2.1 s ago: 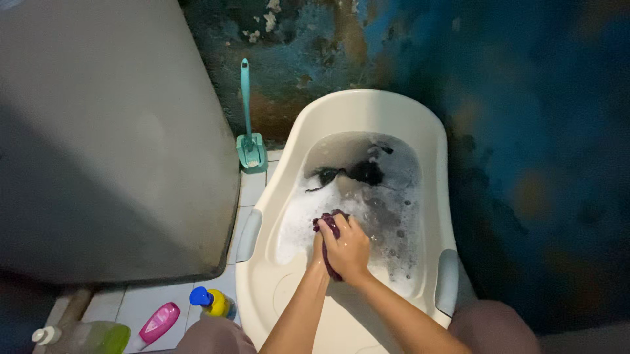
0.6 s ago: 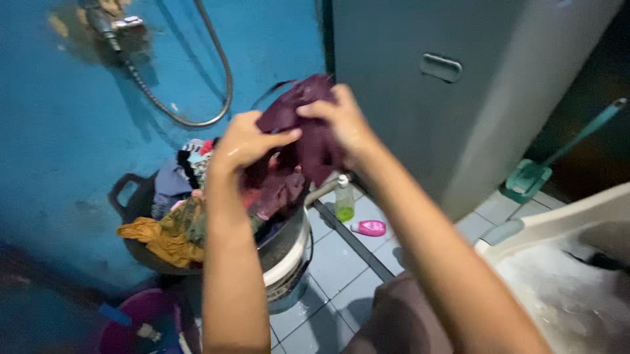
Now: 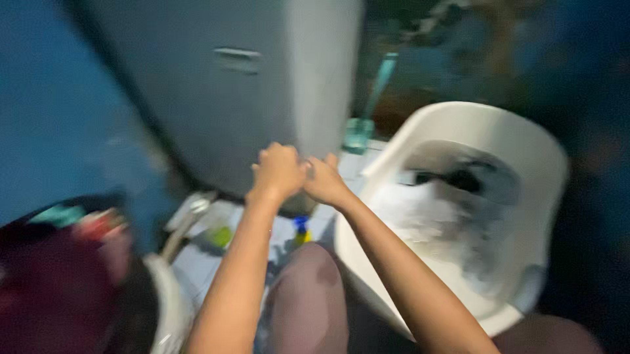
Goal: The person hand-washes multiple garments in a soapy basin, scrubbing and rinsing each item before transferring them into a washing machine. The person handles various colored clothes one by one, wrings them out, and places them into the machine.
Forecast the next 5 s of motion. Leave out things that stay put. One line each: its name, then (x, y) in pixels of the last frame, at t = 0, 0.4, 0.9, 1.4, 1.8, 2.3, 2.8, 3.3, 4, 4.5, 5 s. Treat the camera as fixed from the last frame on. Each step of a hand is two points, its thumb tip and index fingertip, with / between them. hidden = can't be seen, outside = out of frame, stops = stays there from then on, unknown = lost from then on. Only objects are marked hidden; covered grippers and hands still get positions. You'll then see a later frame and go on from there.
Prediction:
small lilac garment: hidden hidden hidden (445, 227) (429, 207) (413, 227) (414, 203) (367, 161) (45, 303) stops
larger black garment: (448, 180) (448, 180) (448, 180) (448, 180) (448, 180) (448, 180) (448, 180) (448, 180) (448, 180) (439, 235) (443, 208)
left hand: (307, 168)/(292, 162) (422, 218)/(422, 180) (430, 234)/(427, 205) (442, 246)/(446, 226) (428, 218)/(429, 219) (404, 213)/(416, 217) (407, 195)/(408, 206) (362, 150)/(361, 157) (239, 171)/(226, 164) (426, 229)/(429, 209) (408, 199)/(407, 205)
right hand: (299, 180)/(304, 166) (451, 220)/(471, 194) (467, 213)/(486, 211) (449, 216)/(446, 214) (443, 203)/(437, 202) (414, 208)/(414, 219) (431, 194)/(425, 211) (369, 152)/(356, 166) (270, 188)/(278, 167) (426, 243)/(462, 240) (479, 210)/(488, 201)

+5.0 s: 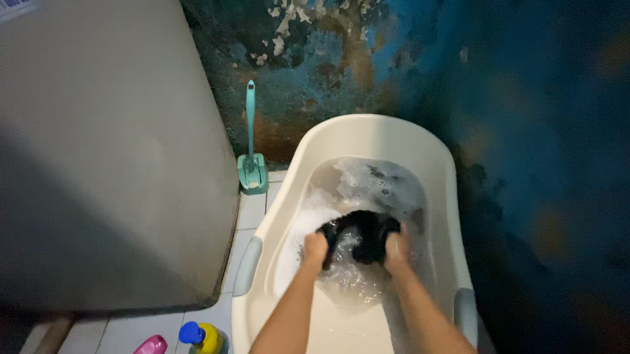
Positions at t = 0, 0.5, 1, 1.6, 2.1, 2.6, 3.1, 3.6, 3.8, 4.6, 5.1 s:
larger black garment: (359, 232) (325, 244) (321, 245) (330, 256) (331, 213) (333, 250) (341, 252) outside outside outside hidden
left hand: (321, 233)/(322, 237) (318, 237)/(331, 240) (324, 243)/(329, 240) (316, 230)/(332, 238) (299, 216)/(290, 229) (313, 248)/(318, 242) (321, 247)/(321, 242) outside unknown
right hand: (391, 233)/(399, 219) (344, 234)/(333, 221) (334, 227)/(340, 223) (308, 232)/(333, 225) (333, 201)/(342, 194) (339, 237)/(337, 237) (348, 236)/(352, 237) (6, 228)/(33, 190) outside (219, 253)/(228, 241) (381, 200)/(384, 198)

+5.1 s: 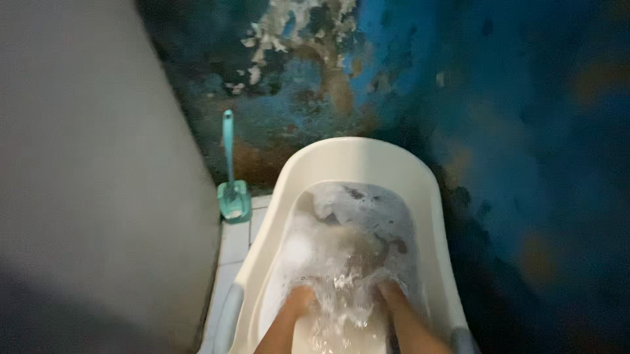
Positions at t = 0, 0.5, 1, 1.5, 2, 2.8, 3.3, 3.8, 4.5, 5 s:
small black garment: hidden hidden hidden (342, 285) (333, 298) (324, 283) (326, 274) (321, 291) (325, 296) (182, 262)
left hand: (315, 298)/(309, 289) (345, 218)/(342, 222) (318, 263)/(302, 262) (308, 265)/(323, 278) (318, 284)/(336, 282) (309, 280)/(324, 277) (271, 270)/(289, 266) (312, 286)/(321, 289) (322, 289)/(321, 292) (179, 302)/(153, 233)
right hand: (367, 225)/(372, 222) (363, 207)/(364, 205) (307, 273)/(304, 269) (339, 270)/(335, 273) (315, 270)/(326, 281) (307, 293)/(325, 287) (358, 271)/(337, 259) (318, 269)/(322, 282) (347, 251)/(331, 260) (188, 244)/(156, 243)

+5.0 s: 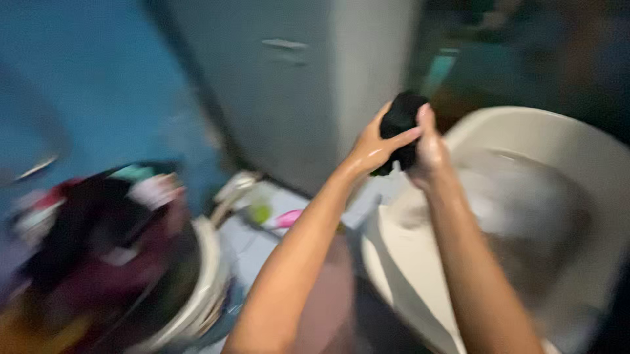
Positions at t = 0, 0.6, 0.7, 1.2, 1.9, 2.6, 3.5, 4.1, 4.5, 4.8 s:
small black garment: (402, 128) (39, 266) stops
cream plastic wash basin: (497, 231) (497, 231) (497, 231) (459, 240) (486, 244) (515, 247) stops
yellow bottle with blue pump: (320, 232) (320, 232) (320, 232) (320, 232) (320, 232) (320, 232) (301, 237) (288, 251) stops
left hand: (417, 134)/(398, 102) (185, 201)/(132, 177) (248, 182)/(222, 157) (361, 215)/(347, 200) (397, 228)/(388, 225) (389, 220)/(376, 223) (315, 222)/(311, 217) (356, 206)/(351, 203) (399, 181)/(400, 179) (406, 165)/(408, 158)
right hand: (427, 108)/(398, 108) (184, 181)/(196, 167) (250, 173)/(257, 160) (487, 271)/(510, 267) (554, 308)/(578, 292) (470, 226)/(479, 229) (343, 238)/(346, 231) (368, 208)/(370, 193) (420, 188)/(417, 176) (433, 181)/(431, 162)

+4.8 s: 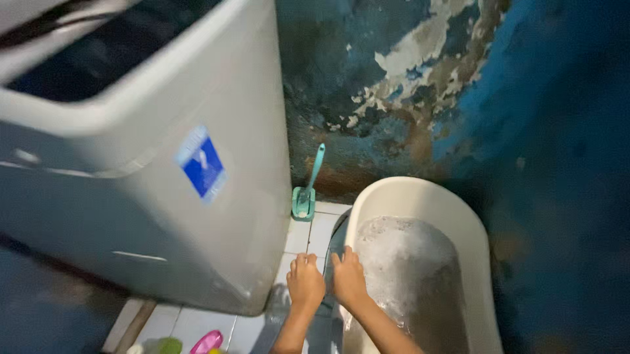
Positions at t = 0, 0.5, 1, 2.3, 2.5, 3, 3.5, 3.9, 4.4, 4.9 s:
left hand: (312, 267)/(313, 256) (221, 296)/(223, 272) outside outside outside outside outside unknown
right hand: (338, 276)/(334, 257) (266, 307)/(249, 272) outside outside outside outside outside outside outside outside

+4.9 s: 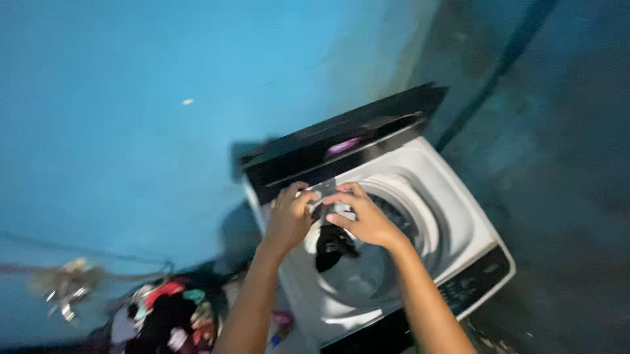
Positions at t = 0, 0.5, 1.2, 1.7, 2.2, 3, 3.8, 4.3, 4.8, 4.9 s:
small lilac garment: (178, 339) (178, 339) (178, 339) (178, 339) (178, 339) (178, 339) (178, 339) (182, 346) (173, 338) (167, 332)
larger black garment: (165, 317) (165, 317) (167, 340) (143, 350) (147, 299) (423, 202) (354, 267) hidden hidden hidden
small black garment: (333, 241) hidden hidden hidden hidden (370, 255) hidden hidden hidden hidden
left hand: (306, 209)/(313, 197) (156, 339)/(162, 331) outside outside (88, 312)/(98, 301) (412, 211)/(397, 179) (220, 258)/(219, 252) (163, 347)/(165, 344) (184, 342)/(169, 335) (176, 340)/(171, 333)
right hand: (330, 220)/(328, 205) (187, 322)/(186, 310) (184, 334)/(183, 324) outside/(141, 319) (176, 280)/(176, 262) (435, 204)/(441, 191) (230, 263)/(237, 242) (182, 340)/(179, 331) (182, 322)/(177, 322) (179, 322)/(174, 318)

